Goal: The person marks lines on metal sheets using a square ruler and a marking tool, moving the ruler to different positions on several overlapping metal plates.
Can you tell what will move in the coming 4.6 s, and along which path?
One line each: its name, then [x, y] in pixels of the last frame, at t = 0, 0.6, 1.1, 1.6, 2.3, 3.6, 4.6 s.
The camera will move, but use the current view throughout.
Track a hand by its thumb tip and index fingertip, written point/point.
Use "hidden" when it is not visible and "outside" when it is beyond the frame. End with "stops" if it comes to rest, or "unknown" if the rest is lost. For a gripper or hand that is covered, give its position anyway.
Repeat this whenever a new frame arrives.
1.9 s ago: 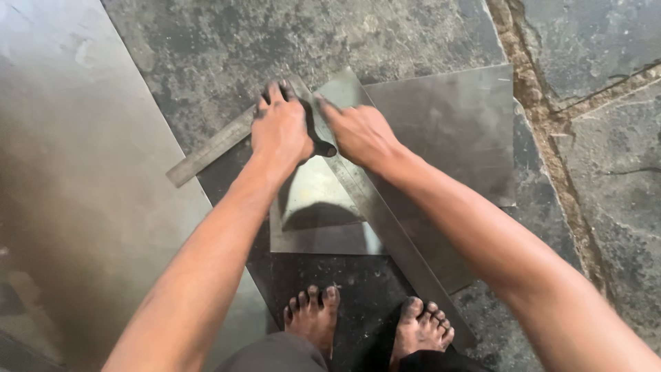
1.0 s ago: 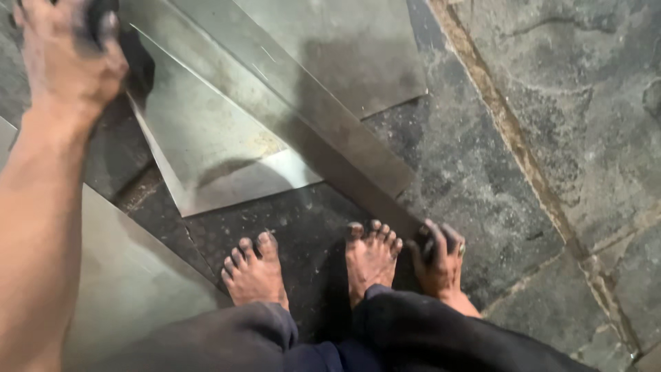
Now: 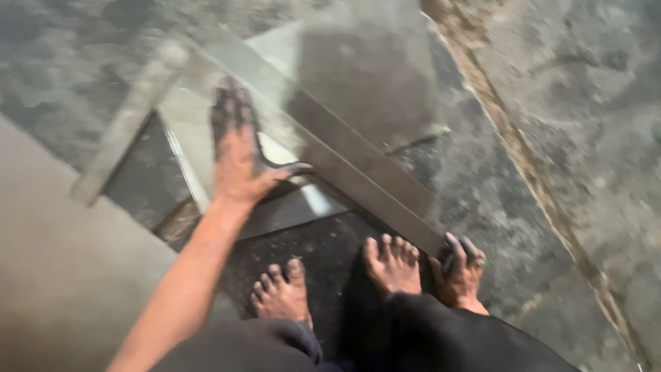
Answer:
L-shaped steel square ruler: [299, 139] [282, 134] [278, 133] [276, 129] [275, 127] [262, 119] [291, 144]
left hand: [307, 173]/[240, 88] [298, 167]/[233, 82] [155, 78]/[155, 49] [153, 86]/[158, 53] [156, 85]/[162, 56] [129, 91]/[127, 71] [193, 93]/[152, 58]
right hand: [432, 259]/[452, 236] [425, 265]/[442, 244] [428, 256]/[444, 233] [432, 256]/[448, 233] [432, 256]/[448, 234] [430, 247]/[447, 225] [227, 71]/[182, 31]

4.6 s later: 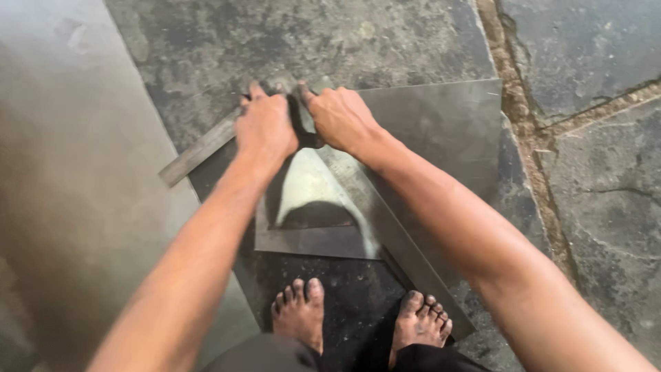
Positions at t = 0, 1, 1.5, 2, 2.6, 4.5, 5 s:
L-shaped steel square ruler: [356, 191] [350, 172] [346, 166] [338, 156] [328, 156] [477, 104] [632, 121]
narrow rectangular metal sheet: [367, 196] [367, 196] [367, 196] [367, 196] [367, 196] [352, 190] [323, 144]
left hand: [294, 127]/[275, 93] [263, 98]/[266, 75] [263, 96]/[265, 70] [255, 96]/[261, 74] [231, 102]/[235, 79] [392, 120]/[403, 71] [340, 163]/[302, 99]
right hand: [328, 119]/[307, 82] [459, 332]/[486, 316] [459, 325]/[485, 309] [463, 327]/[490, 310] [451, 323]/[480, 307] [467, 244]/[496, 219] [551, 256]/[599, 234]

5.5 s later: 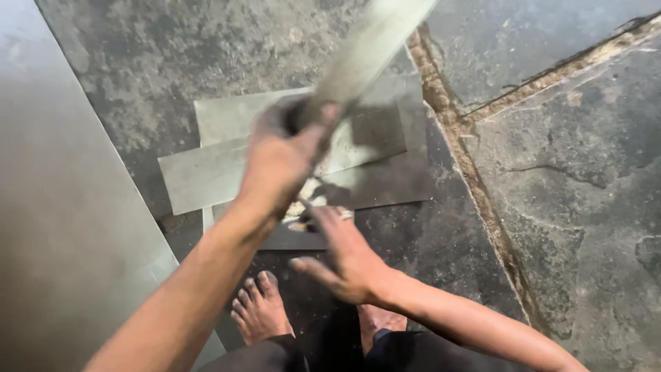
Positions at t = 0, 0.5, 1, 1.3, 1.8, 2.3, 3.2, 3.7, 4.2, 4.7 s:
L-shaped steel square ruler: [351, 67] [254, 137] [263, 127] [257, 120] [260, 120] [258, 125] [258, 126] [254, 131] [249, 121] [259, 153]
small thin marking tool: hidden [356, 169] [350, 170] [352, 164] [333, 132] [329, 127] [354, 125] [364, 125] [362, 143] [361, 159]
left hand: [325, 120]/[303, 111] [265, 151]/[250, 125] [267, 140]/[257, 110] [267, 138]/[256, 107] [269, 137]/[257, 108] [271, 139]/[261, 109] [268, 142]/[264, 109] [264, 146]/[259, 113] [262, 137]/[253, 104] [269, 165]/[262, 137]
right hand: [305, 256]/[318, 196] [344, 188]/[359, 147] [342, 190]/[357, 150] [358, 176]/[362, 147] [336, 137]/[336, 120] [333, 133]/[329, 120] [358, 130]/[357, 119] [368, 132]/[366, 121] [363, 195]/[367, 184] [362, 177]/[360, 151]

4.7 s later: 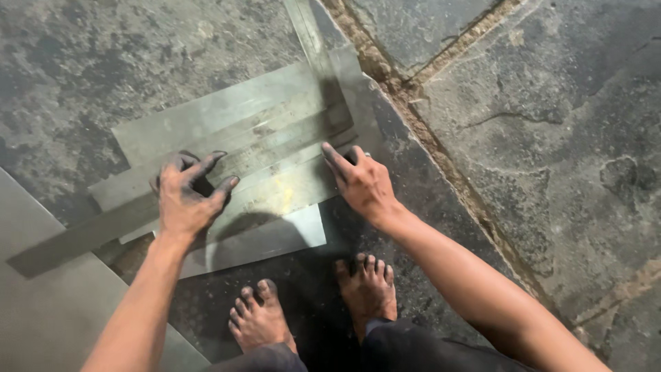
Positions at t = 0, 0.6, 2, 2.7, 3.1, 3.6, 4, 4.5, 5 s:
L-shaped steel square ruler: [219, 174] [212, 169] [211, 172] [211, 174] [212, 170] [207, 182] [177, 257] [188, 249] [183, 249]
small thin marking tool: [326, 151] [313, 166] [313, 144] [321, 139] [323, 138] [299, 156] [273, 207] stops
left hand: [233, 183]/[217, 156] [230, 180]/[214, 154] [234, 184]/[218, 156] [227, 187]/[212, 160] [225, 185]/[209, 157] [223, 200]/[204, 169] [186, 275]/[154, 246] [157, 283]/[121, 268] [157, 283]/[120, 266]
right hand: [333, 168]/[323, 144] [314, 168]/[310, 153] [317, 148]/[316, 138] [326, 144]/[323, 135] [326, 144]/[324, 134] [304, 194]/[302, 155] [279, 225]/[266, 193] stops

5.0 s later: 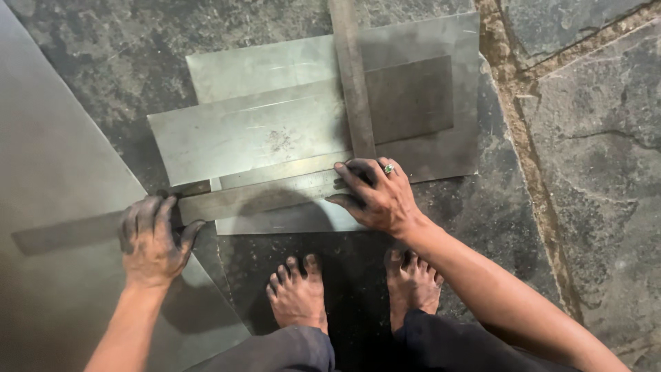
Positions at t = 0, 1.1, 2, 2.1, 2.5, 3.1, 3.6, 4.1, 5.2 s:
L-shaped steel square ruler: [236, 199] [247, 216] [248, 199] [252, 202] [255, 198] [261, 195] [266, 197] [261, 203] [276, 213]
small thin marking tool: [341, 183] hidden [355, 170] [355, 176] [357, 172] [362, 171] [364, 169] [407, 166] [375, 179]
left hand: [200, 224]/[171, 199] [354, 165]/[366, 104] [205, 225]/[169, 197] [201, 225]/[169, 199] [202, 222]/[173, 198] [206, 218]/[177, 192] [245, 207]/[213, 175] [390, 151]/[381, 63] [291, 214]/[279, 188]
right hand: [335, 201]/[337, 166] [388, 152]/[390, 106] [358, 200]/[357, 163] [362, 202]/[361, 166] [358, 198]/[365, 163] [365, 196]/[369, 160] [364, 193]/[372, 158] [411, 180]/[412, 152] [378, 209]/[378, 175]

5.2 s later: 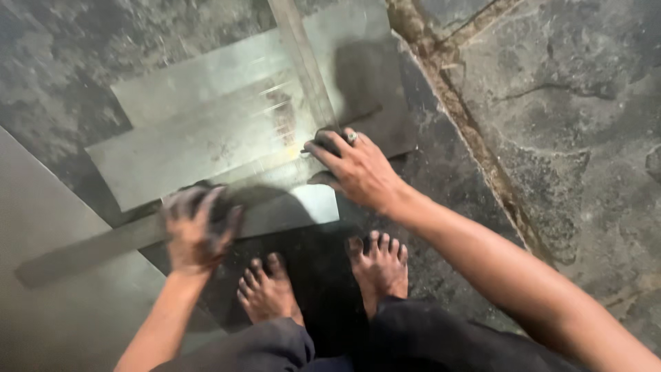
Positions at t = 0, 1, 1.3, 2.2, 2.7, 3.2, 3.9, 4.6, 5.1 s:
L-shaped steel square ruler: [212, 205] [215, 190] [217, 189] [208, 188] [212, 198] [230, 182] [160, 143] [216, 94] [209, 91]
narrow rectangular metal sheet: [238, 130] [238, 130] [238, 130] [238, 130] [238, 130] [238, 130] [302, 96] [316, 99] [316, 99]
small thin marking tool: [308, 153] [310, 149] [311, 147] [354, 100] [367, 107] [378, 113] [354, 111] [328, 109] [328, 89]
left hand: [237, 206]/[217, 183] [211, 210]/[182, 189] [212, 210]/[183, 188] [302, 134]/[282, 78] [322, 134]/[314, 75] [268, 144]/[242, 112] [181, 155]/[147, 128] [244, 104]/[232, 66] [242, 103]/[228, 65]
right hand: [318, 181]/[309, 148] [326, 173]/[313, 135] [326, 171]/[313, 133] [357, 116]/[356, 91] [352, 88]/[339, 41] [374, 120]/[365, 119] [432, 53]/[449, 38] [310, 134]/[319, 97] [333, 99]/[330, 73]

